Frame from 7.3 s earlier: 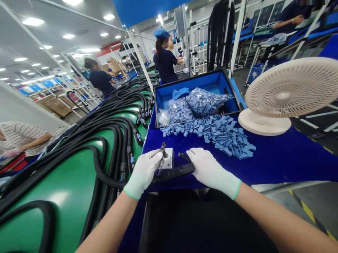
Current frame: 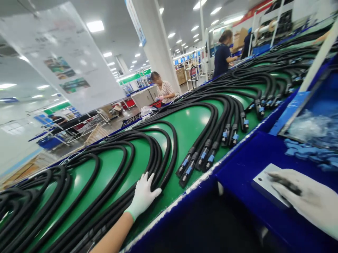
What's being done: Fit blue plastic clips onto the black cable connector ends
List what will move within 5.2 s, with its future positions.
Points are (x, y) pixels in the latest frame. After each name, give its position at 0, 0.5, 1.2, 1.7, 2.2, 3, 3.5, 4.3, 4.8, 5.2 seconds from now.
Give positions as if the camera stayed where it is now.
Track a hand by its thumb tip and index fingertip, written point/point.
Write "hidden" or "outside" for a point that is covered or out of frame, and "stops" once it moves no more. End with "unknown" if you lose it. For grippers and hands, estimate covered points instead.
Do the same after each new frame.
black hose with connector: (157, 172) (177, 172) (250, 134) (264, 167) (301, 154) (311, 154) outside (314, 160) (307, 171) (317, 139)
small gray rod tool: (286, 184) (289, 183) (284, 193) (280, 200) (286, 177) (295, 182) (320, 184) (309, 190) (305, 195) (285, 196)
left hand: (158, 188)/(153, 174) (170, 189)/(170, 178) (235, 150)/(226, 142) (287, 203)/(299, 203) (309, 188)/(309, 182) (319, 193)/(322, 187) outside (332, 206)/outside (319, 222)/outside (303, 200)/(300, 198)
right hand: (275, 182)/(269, 178) (284, 179)/(273, 175) (277, 233)/(258, 193) outside outside/(335, 209) outside/(332, 231) unknown

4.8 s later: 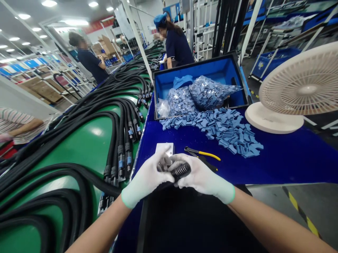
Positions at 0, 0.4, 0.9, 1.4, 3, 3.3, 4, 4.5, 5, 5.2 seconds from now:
yellow-handled pliers: (202, 156) (202, 156) (202, 156) (202, 156) (202, 156) (202, 156) (195, 159) (195, 148) (167, 164) (168, 163)
black hose with connector: (105, 187) (110, 150) (84, 120) (118, 114) (87, 171) stops
black hose with connector: hidden hidden hidden hidden hidden (12, 196) (86, 209) (86, 200) (87, 194) (88, 192)
small gray rod tool: (163, 166) (156, 177) hidden hidden (154, 154) (155, 162) (157, 182) (146, 168) stops
blue plastic clip: hidden hidden hidden (181, 147) (89, 213) stops
left hand: (173, 176)/(175, 153) (163, 171)/(164, 169) (132, 139)/(133, 137) (152, 137)/(150, 134) unknown
right hand: (179, 186)/(169, 163) (171, 178)/(169, 160) (206, 139)/(208, 139) (182, 148)/(181, 147) (150, 162)/(147, 163) (133, 240)/(117, 207) (206, 161)/(204, 160) (200, 156)/(201, 154) (187, 176)/(166, 159) (187, 174)/(166, 159)

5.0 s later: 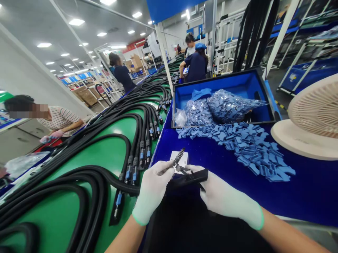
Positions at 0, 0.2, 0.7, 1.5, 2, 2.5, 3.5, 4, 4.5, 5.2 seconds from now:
yellow-handled pliers: (184, 171) (185, 171) (192, 168) (214, 172) stops
black hose with connector: (117, 185) (119, 183) (120, 181) (110, 181) (108, 194) (122, 178) (138, 127) (144, 123) (110, 142) (110, 169)
small gray rod tool: (165, 170) (166, 171) (174, 159) (171, 160) (171, 172) (172, 184) (163, 138) (165, 138) (174, 157) (166, 170)
blue plastic clip: hidden hidden hidden hidden hidden hidden (194, 139) (168, 156) (124, 180) (110, 210)
left hand: (174, 168)/(176, 163) (176, 169)/(179, 165) (182, 159)/(188, 153) (179, 162)/(185, 153) (187, 188)/(193, 186) (184, 182)/(182, 177) (168, 141)/(167, 138) (168, 142)/(168, 138) (125, 163)/(125, 165) (71, 222)/(78, 219)
right hand: (202, 188)/(183, 166) (202, 186)/(182, 167) (197, 181)/(190, 175) (200, 181)/(198, 163) (193, 195)/(185, 166) (195, 187)/(195, 171) (194, 142)/(191, 138) (168, 162)/(175, 162) (171, 164)/(171, 162) (161, 179)/(159, 175)

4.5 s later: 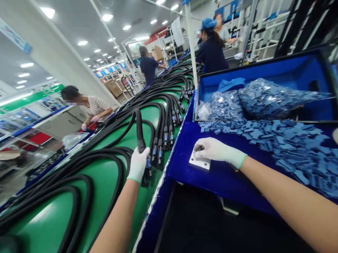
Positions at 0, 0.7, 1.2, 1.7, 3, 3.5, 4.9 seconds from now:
yellow-handled pliers: (245, 170) (245, 170) (245, 170) (232, 163) hidden (227, 162) (245, 169)
black hose with connector: (139, 126) (139, 151) hidden hidden hidden hidden hidden
black hose with connector: hidden (105, 175) (149, 151) (207, 184) (152, 155) (156, 154) (160, 142)
small gray rod tool: (199, 148) (191, 159) (188, 164) (185, 168) (196, 151) (200, 152) hidden
blue plastic clip: (148, 162) (139, 185) hidden hidden hidden hidden hidden
left hand: (151, 147)/(150, 149) (112, 188)/(115, 186) (173, 174)/(172, 163) (194, 167)/(194, 160) (207, 153)/(210, 149) (206, 149)/(208, 145) (178, 154)/(179, 151)
right hand: (196, 155)/(195, 153) (186, 167)/(183, 163) (209, 206)/(199, 194) (248, 179)/(244, 173) unknown

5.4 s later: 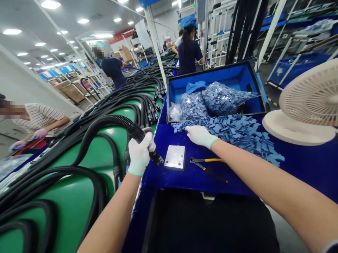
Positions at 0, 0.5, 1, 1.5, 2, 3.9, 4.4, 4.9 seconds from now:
yellow-handled pliers: (207, 165) (207, 165) (207, 165) hidden hidden (207, 158) (185, 178) (192, 177)
black hose with connector: (120, 122) (140, 119) (137, 117) (107, 166) (111, 172) hidden hidden hidden
black hose with connector: hidden hidden hidden hidden (79, 243) (124, 179) (117, 182) (113, 178)
small gray rod tool: (147, 130) (154, 131) (159, 131) (169, 151) (171, 152) (169, 170) (164, 176) (170, 160)
blue plastic clip: hidden (180, 144) (159, 150) (96, 216) (106, 215) stops
left hand: (153, 133)/(152, 130) (166, 135)/(164, 133) (163, 135)/(162, 133) (104, 194)/(105, 192) outside (173, 173)/(173, 165) (172, 173)/(174, 166) (178, 160)/(183, 154)
right hand: (186, 135)/(186, 132) (182, 147)/(179, 144) (162, 155)/(169, 157) (167, 155)/(166, 156) (168, 156)/(166, 155) (209, 167)/(211, 170) (199, 196)/(176, 181) (198, 189)/(200, 187)

